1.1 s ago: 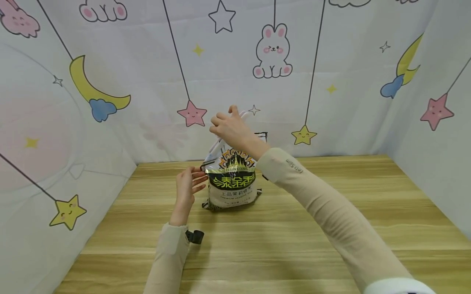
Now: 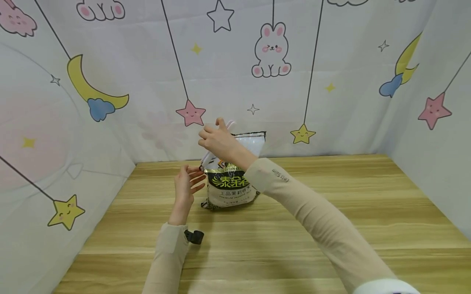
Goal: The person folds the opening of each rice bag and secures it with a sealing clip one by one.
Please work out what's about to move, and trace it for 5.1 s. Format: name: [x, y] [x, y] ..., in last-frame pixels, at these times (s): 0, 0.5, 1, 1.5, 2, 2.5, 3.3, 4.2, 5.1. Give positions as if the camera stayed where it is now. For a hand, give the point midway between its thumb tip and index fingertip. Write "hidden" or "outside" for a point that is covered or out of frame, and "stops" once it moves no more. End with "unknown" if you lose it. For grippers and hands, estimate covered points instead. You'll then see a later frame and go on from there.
right hand: [204, 144] [203, 148] [202, 152] [200, 156] [201, 156] [201, 154] [205, 150] [211, 142] [219, 132]

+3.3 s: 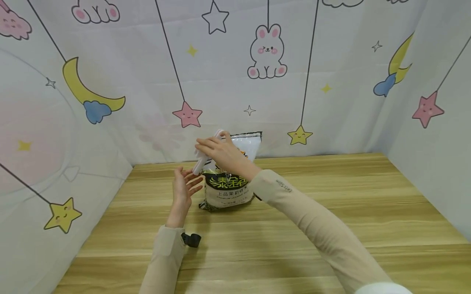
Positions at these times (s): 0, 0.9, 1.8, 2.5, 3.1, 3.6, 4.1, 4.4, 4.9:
right hand: [202, 151] [208, 143] [215, 133] stops

